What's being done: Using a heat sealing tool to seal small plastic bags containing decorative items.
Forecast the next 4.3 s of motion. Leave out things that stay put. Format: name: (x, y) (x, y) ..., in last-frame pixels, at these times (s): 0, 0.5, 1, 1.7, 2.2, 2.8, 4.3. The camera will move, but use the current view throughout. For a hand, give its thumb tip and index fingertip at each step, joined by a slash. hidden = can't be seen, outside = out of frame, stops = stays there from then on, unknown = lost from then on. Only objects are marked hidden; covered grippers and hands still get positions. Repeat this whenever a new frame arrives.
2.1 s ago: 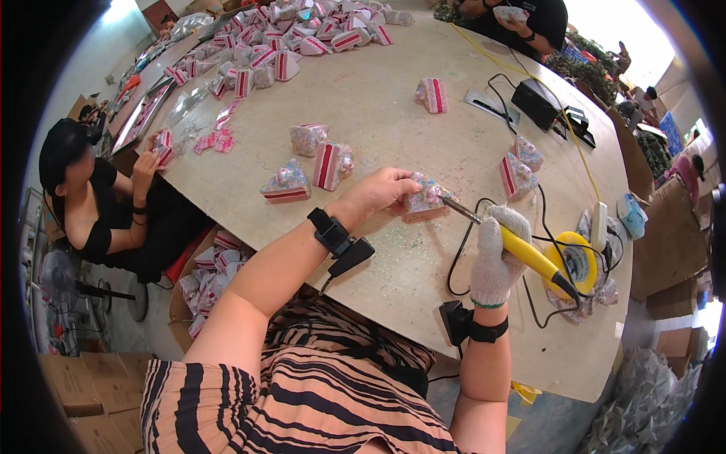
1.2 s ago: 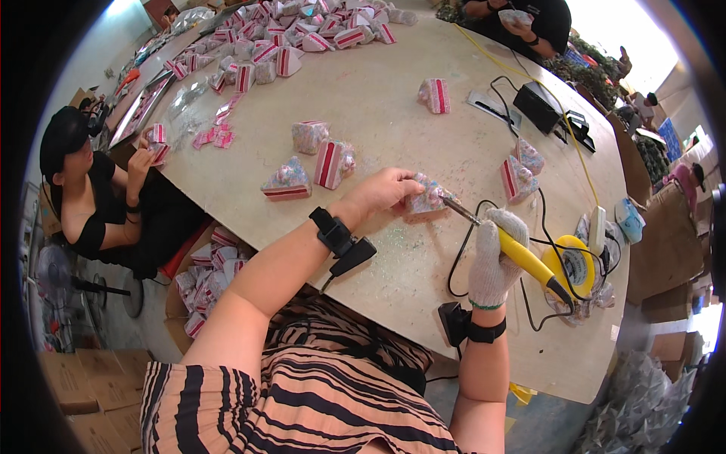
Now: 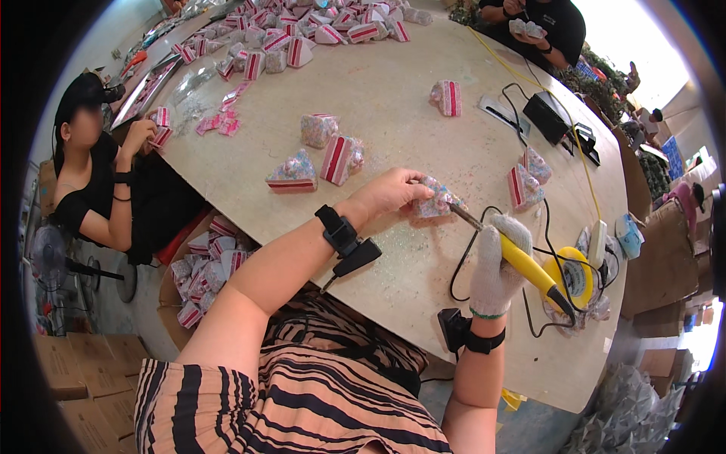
yellow soldering iron: (520, 260) (537, 265) (546, 290) (534, 293) (556, 275) (536, 257) (528, 262)
pink cake slice ornament: (434, 200) (439, 198) (390, 182) stops
pink cake slice ornament: (446, 98) (446, 98) (446, 98) (451, 106) (454, 180) (447, 186) (448, 191)
left hand: (431, 193)/(431, 186) (431, 189)/(431, 187) (425, 86)/(427, 67) (439, 107)/(445, 99) (465, 177)/(449, 176) (459, 189)/(453, 181) (463, 196)/(455, 183)
right hand: (487, 232)/(497, 222) (512, 233)/(520, 224) (537, 261)/(548, 255) (517, 262)/(537, 256) (551, 245)/(553, 239) (504, 228)/(514, 222) (495, 230)/(506, 224)

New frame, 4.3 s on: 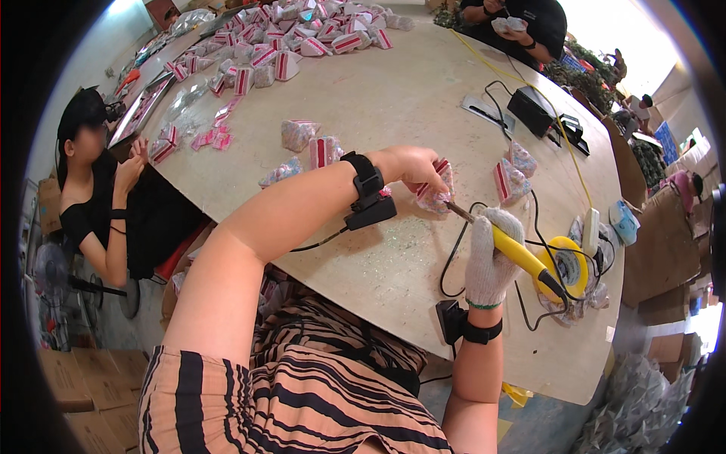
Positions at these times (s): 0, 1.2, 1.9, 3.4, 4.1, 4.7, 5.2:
yellow soldering iron: (514, 251) (552, 270) (542, 259) (551, 255) (542, 255) (540, 252) (545, 282)
pink cake slice ornament: (375, 184) (375, 184) (245, 280) hidden hidden hidden hidden
pink cake slice ornament: (434, 190) (426, 111) (265, 247) hidden hidden hidden hidden
pink cake slice ornament: (281, 174) (281, 174) (281, 174) (204, 290) hidden hidden hidden
pink cake slice ornament: (324, 152) (324, 152) (324, 152) (207, 272) hidden hidden hidden
pink cake slice ornament: (298, 135) (298, 135) (298, 135) (298, 135) (312, 127) (235, 170) (226, 171)
left hand: (449, 193)/(441, 182) (443, 95)/(422, 105) (258, 283)/(253, 255) (201, 292)/(209, 251) (321, 137)/(313, 115) (231, 165)/(230, 164) (232, 155)/(219, 139)
right hand: (479, 222)/(489, 215) (536, 238)/(544, 230) (527, 232)/(534, 224) (538, 223)/(537, 221) (532, 231)/(539, 224) (535, 218)/(541, 209) (537, 266)/(550, 259)

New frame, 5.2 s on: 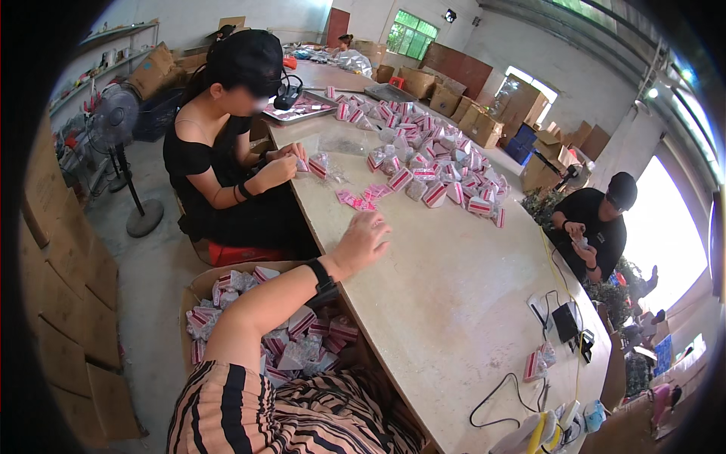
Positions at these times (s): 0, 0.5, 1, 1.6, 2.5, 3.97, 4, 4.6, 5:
yellow soldering iron: (538, 431) (529, 444) outside outside outside hidden hidden outside (547, 435)
pink cake slice ornament: (534, 365) (534, 365) (534, 365) (533, 367) (541, 362) (389, 313) (366, 306) hidden hidden
pink cake slice ornament: (547, 354) (547, 354) (547, 354) (547, 354) hidden (383, 306) (359, 299) hidden hidden
left hand: (387, 245)/(389, 226) (416, 173)/(411, 163) (446, 213)/(440, 200) (524, 378)/(535, 343) (533, 367)/(546, 352) (379, 336)/(395, 298) (355, 327)/(369, 288) (360, 279)/(371, 235) (440, 243)/(427, 207)
right hand: (538, 420)/(546, 419) (529, 431)/(541, 429) outside (508, 452)/outside outside (511, 424)/(531, 420) (510, 424)/(530, 421) (539, 428)/(553, 431) (556, 414)/(566, 418)

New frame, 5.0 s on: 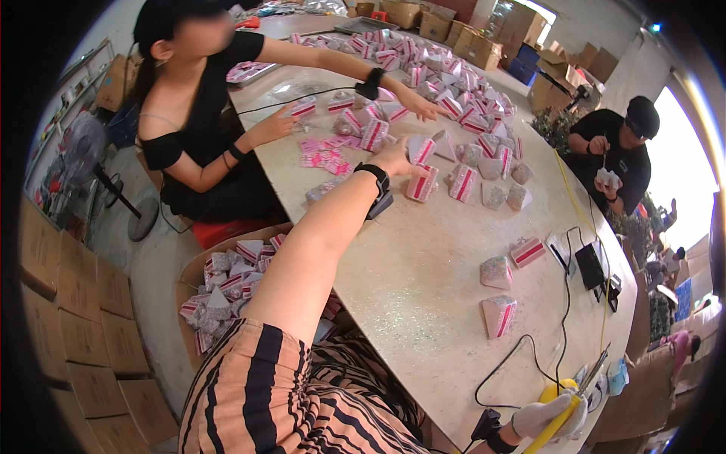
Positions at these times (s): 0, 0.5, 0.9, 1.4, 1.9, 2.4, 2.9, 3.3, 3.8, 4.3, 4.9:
yellow soldering iron: (558, 420) (566, 422) (573, 424) (582, 426) outside (631, 442) (614, 387) (548, 354) (525, 367) (522, 362) (520, 361)
pink cake slice ornament: hidden hidden (390, 145) (387, 175) (435, 265) (430, 287) (430, 269) (450, 266) (445, 274) (448, 280) (448, 283)
pink cake slice ornament: (421, 184) (466, 205) (466, 205) hidden hidden hidden hidden hidden hidden hidden hidden
pink cake slice ornament: (420, 149) (470, 245) stops
left hand: (426, 177)/(406, 136) (390, 123)/(371, 103) (374, 152)/(366, 130) (365, 181)/(383, 164) (380, 214)/(382, 201) (420, 310)/(455, 278) (430, 291)/(441, 251) (446, 261)/(465, 269) (450, 268)/(455, 273) (452, 275)/(457, 281) (454, 278)/(460, 280)
right hand: (571, 396)/(582, 401) (571, 350)/(581, 355) (581, 355)/(589, 362) (589, 418)/(594, 423) (572, 452)/outside (640, 420)/(648, 411) (618, 367)/(617, 363) (542, 332)/(549, 319) (503, 342)/(514, 334) stops

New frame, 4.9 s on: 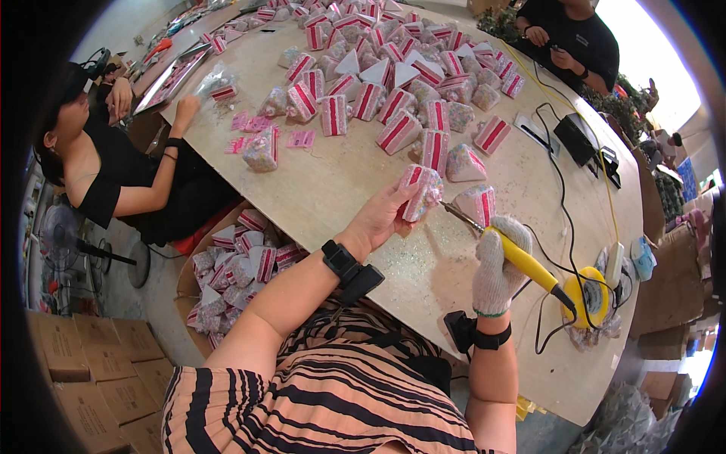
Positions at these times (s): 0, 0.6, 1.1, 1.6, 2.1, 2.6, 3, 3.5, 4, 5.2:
yellow soldering iron: (520, 258) (518, 258) (514, 260) (514, 259) (545, 264) (588, 269) (589, 280) (559, 264) (548, 266) (545, 270)
pink cake slice ornament: (420, 193) (420, 192) (420, 193) (420, 194) (421, 192) (369, 193) (355, 189) stops
pink cake slice ornament: (475, 205) (475, 205) (475, 205) (475, 205) (475, 205) (475, 205) (485, 218) (445, 211) (449, 213) (452, 215)
left hand: (416, 183)/(427, 185) (417, 185)/(427, 183) (417, 184)/(427, 182) (419, 186)/(427, 180) (416, 183)/(426, 187) (348, 184)/(339, 176) (490, 217)/(491, 191) (448, 199)/(446, 193) (451, 205)/(452, 186) (455, 207)/(455, 191)
right hand: (485, 235)/(497, 224) (484, 235)/(495, 225) (479, 237)/(489, 225) (478, 234)/(487, 223) (518, 235)/(527, 227) (583, 240)/(584, 233) (586, 251)/(586, 245) (540, 238)/(543, 230) (514, 240)/(526, 232) (511, 244)/(523, 236)

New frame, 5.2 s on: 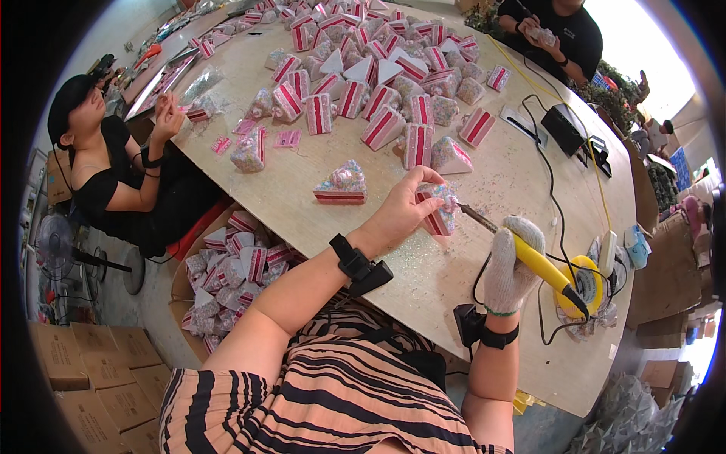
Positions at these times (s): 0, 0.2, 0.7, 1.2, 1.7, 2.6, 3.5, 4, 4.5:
yellow soldering iron: (533, 259) (538, 260) (538, 258) (556, 260) (561, 260) (552, 260) (508, 253) (507, 253) hidden
pink cake slice ornament: (450, 155) (450, 155) (450, 155) (450, 155) (450, 155) (415, 202) (386, 215) stops
left hand: (440, 200)/(440, 184) (443, 205)/(443, 187) (443, 206)/(445, 189) (435, 198)/(436, 178) (265, 216)/(248, 207) (399, 203)/(423, 181) (388, 217)/(391, 186) (394, 218)/(397, 187) (395, 218)/(397, 187)
right hand: (497, 234)/(510, 225) (502, 233)/(514, 224) (502, 233)/(512, 226) (528, 234)/(535, 226) (546, 233)/(546, 228) (540, 233)/(542, 227) (469, 236)/(479, 222) (464, 238)/(474, 224) unknown

